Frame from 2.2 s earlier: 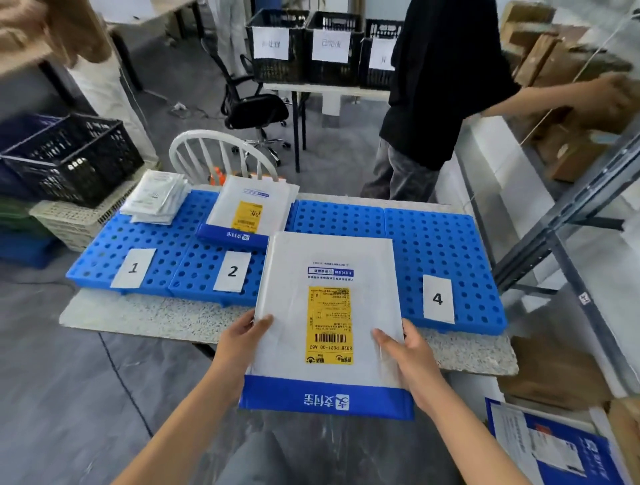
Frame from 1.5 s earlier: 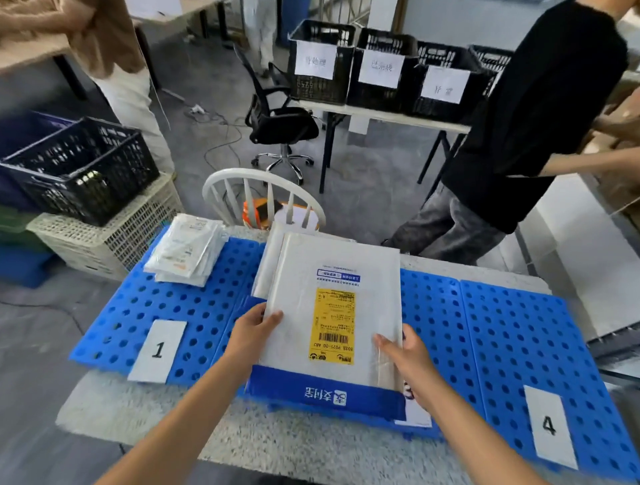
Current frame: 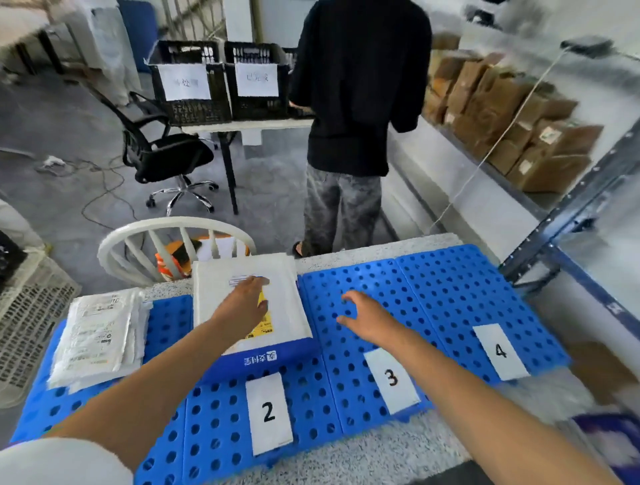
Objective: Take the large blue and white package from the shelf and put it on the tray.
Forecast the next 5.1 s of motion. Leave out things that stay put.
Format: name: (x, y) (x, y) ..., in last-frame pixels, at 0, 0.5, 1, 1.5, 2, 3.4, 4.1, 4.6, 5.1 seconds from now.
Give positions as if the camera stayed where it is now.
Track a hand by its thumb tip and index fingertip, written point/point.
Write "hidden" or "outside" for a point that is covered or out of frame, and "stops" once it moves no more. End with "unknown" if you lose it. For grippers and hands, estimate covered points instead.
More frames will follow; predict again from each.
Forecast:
blue mailer with white label: (610, 445) (610, 445) (610, 445) (610, 445) (610, 445) (607, 473) outside outside outside
left hand: (264, 299)/(267, 279) (589, 413)/(567, 359) outside outside outside (584, 433)/(555, 431) (613, 434)/(599, 438) outside outside
right hand: (337, 316)/(342, 294) outside outside outside outside outside outside outside outside

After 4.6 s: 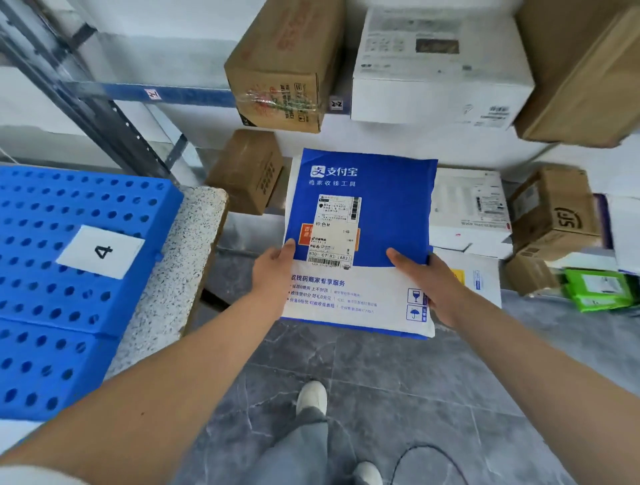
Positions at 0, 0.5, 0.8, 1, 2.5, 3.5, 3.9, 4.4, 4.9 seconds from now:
blue mailer with white label: (360, 240) (402, 376) outside outside hidden hidden hidden hidden hidden
left hand: (292, 241)/(300, 257) (268, 377)/(285, 395) outside outside unknown
right hand: (388, 250)/(395, 251) (470, 392)/(463, 350) (310, 436)/(336, 371) outside/(116, 414) outside outside unknown

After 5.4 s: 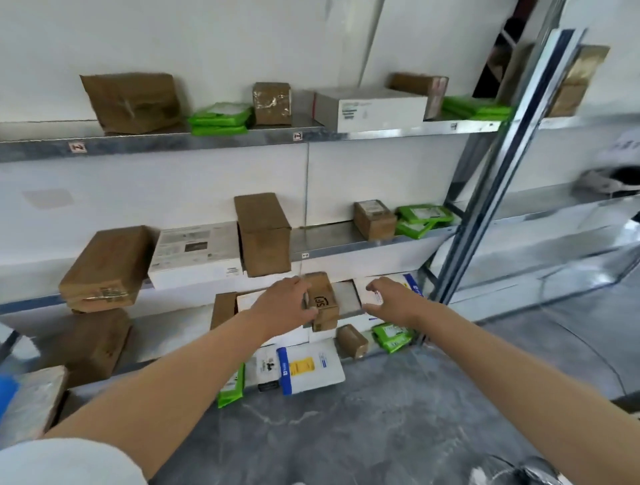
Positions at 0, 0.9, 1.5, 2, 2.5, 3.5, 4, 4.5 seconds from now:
white and blue mailer with yellow label: (388, 288) (388, 288) (388, 288) (394, 287) (391, 294) (403, 320) (362, 341) (203, 350)
left hand: (318, 306)/(312, 285) (368, 263)/(364, 254) (382, 270)/(375, 268) (378, 294)/(368, 292) (370, 299)/(361, 302) (372, 328)/(369, 331) (325, 362)/(321, 363) (185, 417)/(165, 412)
right hand: (362, 306)/(368, 287) (391, 272)/(400, 264) (419, 272)/(421, 269) (412, 289)/(419, 292) (410, 295)/(423, 293) (429, 317)/(434, 314) (394, 322)/(395, 315) (289, 279)/(266, 301)

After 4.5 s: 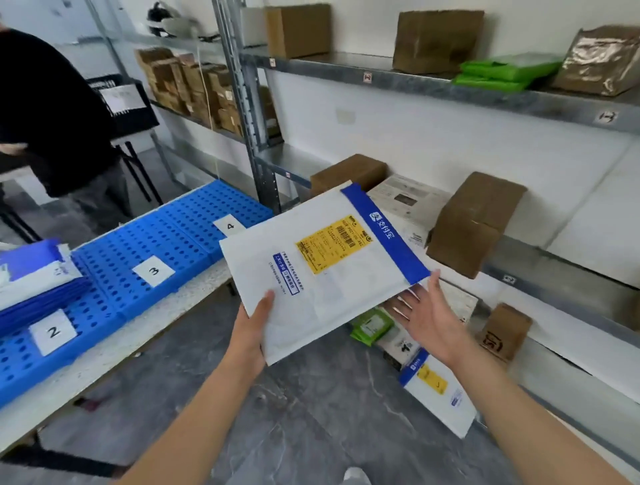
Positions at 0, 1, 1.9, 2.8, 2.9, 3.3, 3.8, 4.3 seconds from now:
white and blue mailer with yellow label: (322, 265) (239, 223) (62, 242) outside outside outside outside outside
left hand: (275, 290)/(275, 279) (190, 245)/(195, 257) (32, 274)/(34, 281) outside outside outside outside outside
right hand: (431, 272)/(399, 274) (265, 221)/(262, 223) (111, 232)/(124, 225) (41, 231)/(51, 231) (38, 231)/(48, 231) (27, 239)/(40, 238) (27, 257)/(42, 249) (31, 261)/(48, 254)

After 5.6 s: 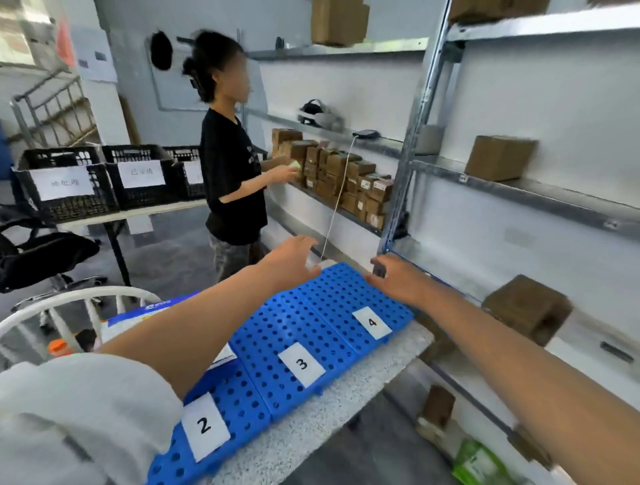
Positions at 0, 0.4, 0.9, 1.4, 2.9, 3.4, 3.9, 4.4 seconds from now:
left hand: (322, 265)/(317, 240) (504, 338)/(496, 307) outside outside outside outside unknown
right hand: (363, 275)/(371, 262) (565, 377)/(569, 354) outside outside outside outside outside outside

